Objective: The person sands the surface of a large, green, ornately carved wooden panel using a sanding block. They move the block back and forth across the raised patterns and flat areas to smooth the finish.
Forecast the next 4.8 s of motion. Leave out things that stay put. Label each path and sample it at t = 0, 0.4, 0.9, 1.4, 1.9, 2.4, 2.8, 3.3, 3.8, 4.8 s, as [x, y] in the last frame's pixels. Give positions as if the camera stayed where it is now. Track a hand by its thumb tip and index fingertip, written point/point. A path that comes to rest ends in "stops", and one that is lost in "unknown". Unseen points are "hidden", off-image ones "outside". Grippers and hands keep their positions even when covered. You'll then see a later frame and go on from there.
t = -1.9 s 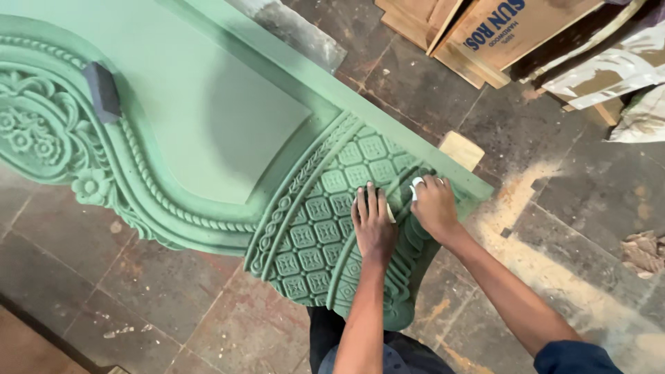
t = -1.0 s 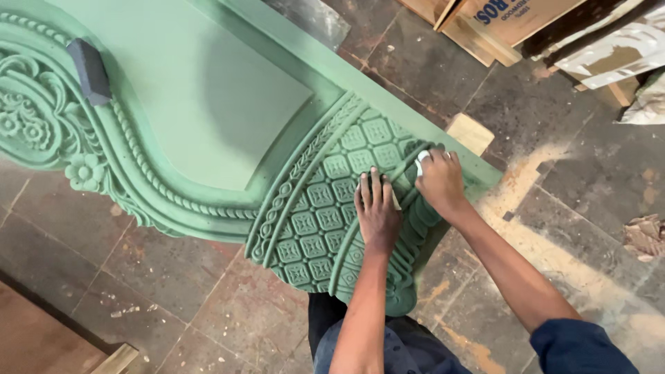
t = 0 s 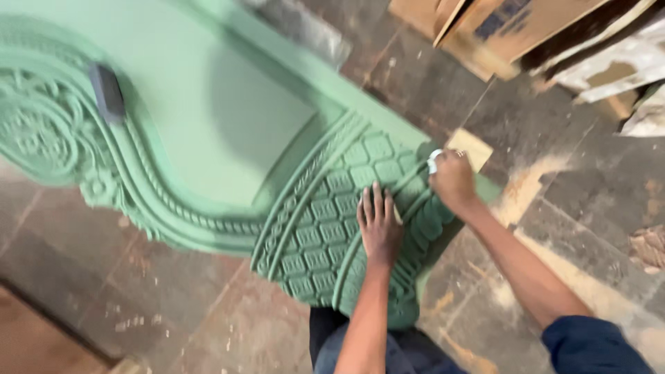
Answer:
folded dark sandpaper piece: [437, 157] [440, 167] [437, 194] [380, 234] [369, 238] [361, 224] [405, 180] [435, 182] [437, 177] [398, 158]
left hand: [392, 214]/[386, 191] [388, 208]/[382, 188] [396, 209]/[388, 185] [362, 240]/[374, 215] [354, 247]/[370, 230] [361, 210]/[365, 205] [370, 159]/[382, 142] [372, 165]/[390, 135] [371, 162]/[389, 133] [378, 151]/[388, 128]
right hand: [433, 174]/[436, 161] [440, 183]/[442, 174] [436, 208]/[443, 201] [380, 236]/[388, 228] [357, 246]/[365, 242] [354, 226]/[373, 213] [402, 183]/[405, 181] [408, 192]/[407, 184] [418, 194]/[415, 190] [401, 170]/[405, 161]

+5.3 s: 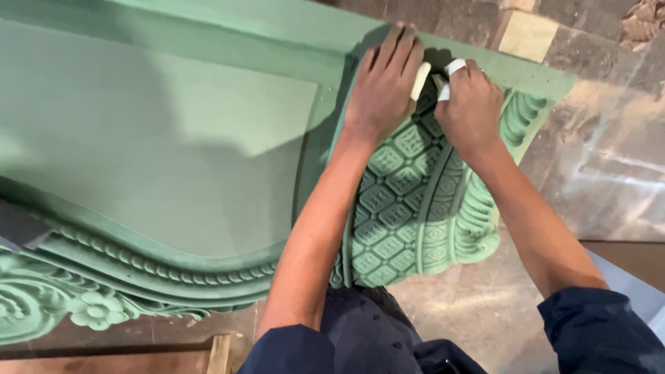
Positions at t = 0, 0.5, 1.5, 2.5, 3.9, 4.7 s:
folded dark sandpaper piece: [442, 80] [440, 80] [432, 154] [462, 89] [443, 91] [432, 113]
left hand: [408, 80]/[417, 41] [414, 76]/[419, 39] [419, 151]/[416, 138] [388, 118]/[388, 77] [390, 108]/[388, 71] [388, 113]/[386, 79]
right hand: [453, 99]/[456, 81] [451, 101]/[453, 90] [429, 151]/[432, 145] [450, 111]/[443, 101] [444, 111]/[447, 98] [432, 119]/[434, 105]

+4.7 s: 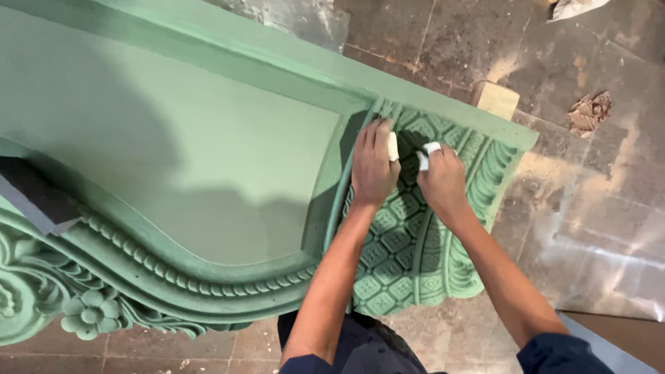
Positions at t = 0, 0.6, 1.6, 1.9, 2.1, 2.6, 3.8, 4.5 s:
folded dark sandpaper piece: [424, 154] [417, 147] [412, 133] [444, 172] [431, 158] [429, 154] [442, 149] [422, 139]
left hand: [389, 148]/[390, 120] [392, 147]/[391, 120] [391, 139]/[378, 113] [392, 139]/[381, 113] [392, 137]/[380, 111] [392, 139]/[381, 114] [391, 136]/[381, 112] [383, 132]/[371, 108]
right hand: [424, 159]/[426, 147] [416, 153]/[417, 137] [416, 151]/[417, 136] [442, 176]/[439, 166] [440, 175]/[437, 163] [436, 171]/[433, 162] [425, 173]/[417, 160] [418, 156]/[417, 150]

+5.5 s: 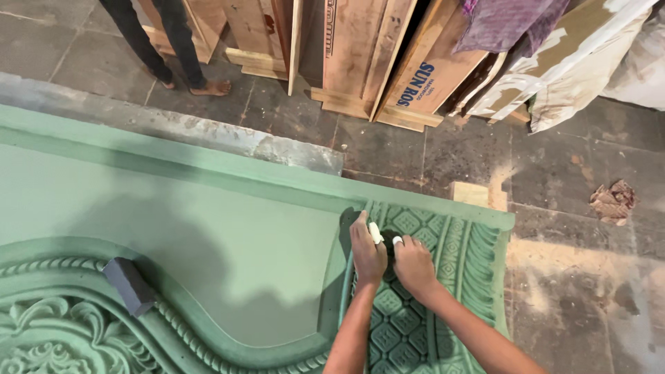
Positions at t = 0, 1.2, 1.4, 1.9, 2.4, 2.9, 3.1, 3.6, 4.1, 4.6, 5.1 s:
folded dark sandpaper piece: [399, 242] [398, 254] [412, 268] [437, 264] [424, 272] [420, 295] [404, 292] stops
small gray sandpaper sheet: hidden hidden hidden hidden hidden hidden hidden [380, 268] [381, 267] [376, 272] [398, 251]
left hand: [373, 229]/[365, 211] [376, 235]/[367, 215] [377, 234]/[368, 216] [379, 239]/[370, 219] [384, 238]/[378, 222] [399, 269]/[398, 258] [403, 282]/[393, 276] [380, 281]/[382, 267] [376, 277]/[380, 273] [376, 278]/[382, 272] [396, 257]/[396, 253]
right hand: [405, 263]/[404, 255] [399, 273]/[399, 262] [415, 280]/[414, 273] [435, 271]/[438, 269] [420, 266]/[428, 270] [421, 281]/[412, 288] [420, 282]/[397, 279] [413, 292]/[419, 286] [404, 290]/[414, 285] [407, 292]/[418, 287] [402, 297]/[415, 288]

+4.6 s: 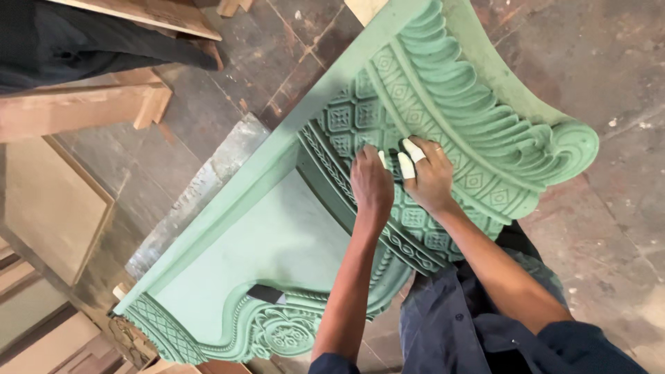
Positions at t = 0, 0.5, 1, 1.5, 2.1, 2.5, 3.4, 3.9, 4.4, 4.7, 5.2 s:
folded dark sandpaper piece: [402, 157] [404, 154] [403, 157] [403, 154] [401, 156] [385, 172] [413, 176] [409, 134] [396, 77] [392, 78] [387, 87]
small gray sandpaper sheet: [372, 155] [374, 114] [371, 168] [372, 163] [368, 168] [369, 175] [399, 183] [381, 158] [362, 134] [357, 136] [357, 133]
left hand: [376, 159]/[376, 149] [377, 123]/[374, 117] [376, 137]/[374, 134] [375, 130]/[371, 126] [357, 163]/[365, 146] [380, 177]/[386, 165] [403, 182]/[402, 170] [389, 154]/[387, 141] [381, 128]/[353, 133] [375, 127]/[348, 134] [381, 123]/[353, 129]
right hand: [402, 155]/[406, 141] [404, 160]/[406, 143] [401, 154]/[408, 141] [401, 150]/[408, 140] [400, 149]/[406, 140] [383, 179]/[385, 161] [410, 185]/[401, 166] [404, 143]/[398, 129] [395, 85]/[401, 71] [401, 85]/[402, 77] [386, 93]/[388, 85]

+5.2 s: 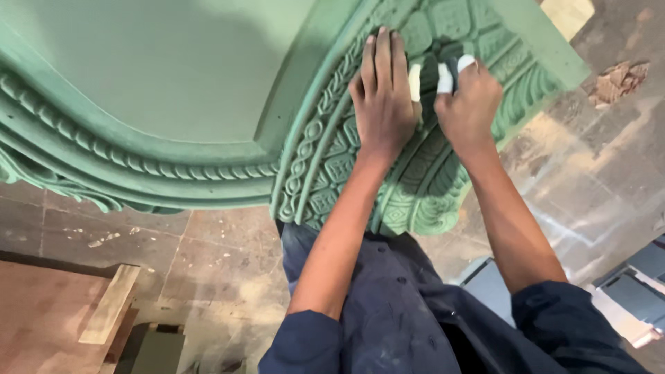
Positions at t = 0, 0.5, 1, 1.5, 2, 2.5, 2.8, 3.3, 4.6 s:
folded dark sandpaper piece: [452, 64] [472, 65] [439, 22] [436, 17] [464, 32] outside outside outside [396, 42]
small gray sandpaper sheet: [384, 41] [388, 39] hidden hidden hidden hidden hidden hidden [296, 52]
left hand: [411, 72]/[393, 35] [406, 75]/[395, 32] [411, 68]/[397, 28] [405, 73]/[392, 29] [411, 66]/[394, 31] [414, 66]/[397, 28] [415, 69]/[397, 31] [415, 70]/[398, 33] [298, 97]/[312, 48]
right hand: [442, 65]/[455, 65] [460, 65]/[471, 66] [433, 33]/[442, 9] [434, 26]/[443, 21] [459, 45]/[469, 34] [471, 8]/outside [471, 6]/outside [477, 13]/outside [368, 69]/[382, 59]

